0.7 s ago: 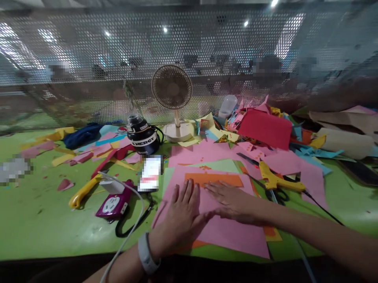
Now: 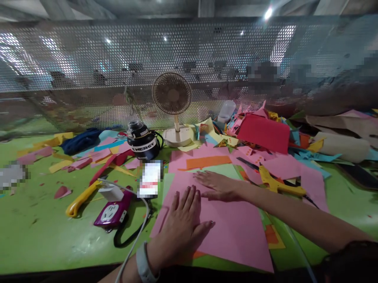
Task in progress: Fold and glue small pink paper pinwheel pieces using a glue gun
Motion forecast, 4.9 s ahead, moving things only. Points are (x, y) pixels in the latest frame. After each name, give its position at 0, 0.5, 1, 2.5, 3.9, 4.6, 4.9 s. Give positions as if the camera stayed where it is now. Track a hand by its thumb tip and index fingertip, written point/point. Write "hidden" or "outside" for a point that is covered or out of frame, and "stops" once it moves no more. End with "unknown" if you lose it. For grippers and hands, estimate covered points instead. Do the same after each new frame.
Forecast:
large pink paper sheet: (214, 216) (212, 212) (213, 213) (217, 213) (216, 203) (216, 194) (216, 192)
left hand: (209, 226)/(202, 193) (208, 224)/(202, 193) (209, 224)/(202, 193) (212, 226)/(205, 193) (192, 200)/(183, 182) (201, 184)/(195, 174) (202, 181)/(196, 166)
right hand: (201, 196)/(194, 177) (219, 159)/(210, 155) (232, 182)/(230, 175) (230, 193)/(228, 180) (262, 196)/(257, 195) (237, 173)/(237, 174) (230, 161)/(230, 160)

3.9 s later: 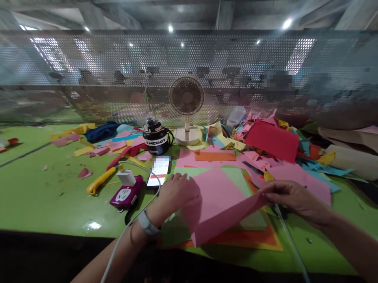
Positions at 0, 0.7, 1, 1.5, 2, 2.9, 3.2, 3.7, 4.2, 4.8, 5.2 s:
large pink paper sheet: (217, 203) (219, 193) (219, 189) (225, 183) (221, 178) (215, 177) (215, 177) (213, 177) (213, 178) (216, 177) (217, 177)
left hand: (196, 194)/(189, 178) (206, 179)/(201, 170) (207, 176)/(203, 163) (196, 164)/(194, 153) (207, 174)/(195, 158) (197, 165)/(196, 167) stops
right hand: (263, 195)/(258, 195) (241, 172)/(241, 175) (235, 161)/(235, 161) (239, 157)/(239, 160) (241, 158)/(248, 149) (235, 163)/(233, 166) (234, 165)/(234, 166) (236, 162)/(237, 169) (236, 162)/(243, 172) (236, 164)/(239, 169) (236, 163)/(238, 169)

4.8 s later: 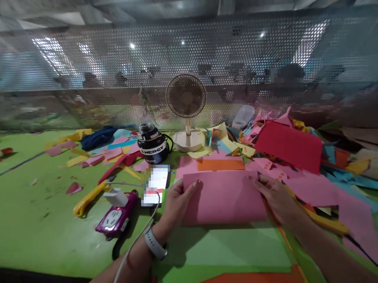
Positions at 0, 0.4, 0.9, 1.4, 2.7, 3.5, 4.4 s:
large pink paper sheet: (223, 197) (224, 198) (223, 199) (219, 209) (216, 206) (216, 207) (209, 212)
left hand: (199, 183)/(198, 183) (200, 183)/(198, 183) (200, 183)/(198, 183) (198, 191)/(192, 198) unknown
right hand: (248, 181)/(251, 186) (248, 180)/(251, 185) (246, 181)/(257, 191) (240, 190)/(251, 196) (218, 199)/(230, 187) (233, 208)/(236, 194) (222, 226)/(233, 226)

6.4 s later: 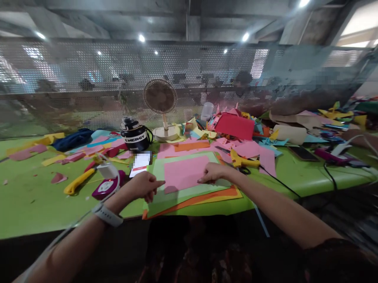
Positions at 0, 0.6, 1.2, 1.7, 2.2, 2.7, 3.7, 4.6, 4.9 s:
large pink paper sheet: (187, 172) (182, 163) stops
yellow glue gun: (241, 160) (241, 160) (238, 159) (246, 157) (241, 155) (248, 155) (231, 155) (246, 156) (247, 160)
left hand: (171, 184)/(156, 193) (193, 182)/(193, 168) (225, 165)/(213, 151) (237, 161)/(231, 144) (194, 178)/(195, 162) (195, 183)/(196, 165) stops
right hand: (197, 184)/(207, 183) (236, 160)/(231, 155) (251, 166)/(241, 158) (261, 163)/(250, 156) (255, 161)/(246, 156) (262, 163)/(254, 157) (245, 162)/(237, 157) (261, 162)/(254, 159) (265, 166)/(256, 163)

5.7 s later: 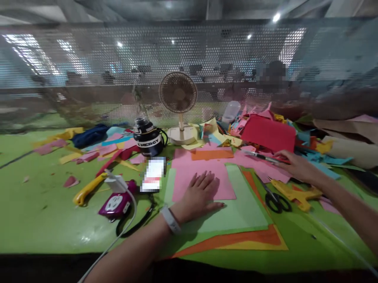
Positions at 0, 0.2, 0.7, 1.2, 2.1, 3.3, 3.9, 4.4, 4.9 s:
red and black utility knife: (269, 159) (268, 187) (266, 209) (275, 204) (284, 226) (284, 231) (267, 219) (261, 227) (251, 231)
left hand: (223, 207)/(221, 181) (223, 206)/(220, 179) (211, 205)/(206, 181) (211, 205)/(206, 181) (210, 205)/(205, 181) (210, 204)/(206, 181) (206, 198)/(205, 180) (207, 199)/(205, 181) unknown
right hand: (272, 165)/(270, 159) (270, 182)/(260, 174) (263, 203)/(259, 200) (264, 191)/(261, 188) (279, 214)/(267, 201) (270, 219)/(258, 200) (260, 204)/(250, 193) (257, 208)/(248, 194) (252, 209)/(243, 196)

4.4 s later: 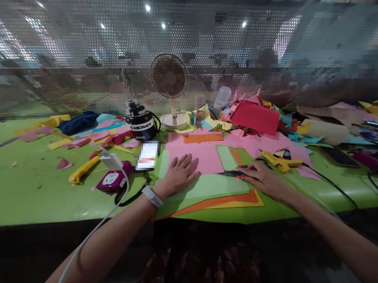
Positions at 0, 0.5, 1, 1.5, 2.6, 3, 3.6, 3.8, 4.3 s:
red and black utility knife: (237, 174) (232, 176) (227, 176) (233, 171) (222, 176) (223, 176) (217, 176) (212, 176) (211, 176)
right hand: (242, 177)/(235, 169) (238, 178)/(231, 170) (233, 178)/(227, 171) (238, 174)/(231, 167) (228, 180)/(221, 172) (228, 180)/(221, 172) (221, 179)/(214, 172) (216, 179)/(210, 171) (216, 180)/(210, 172)

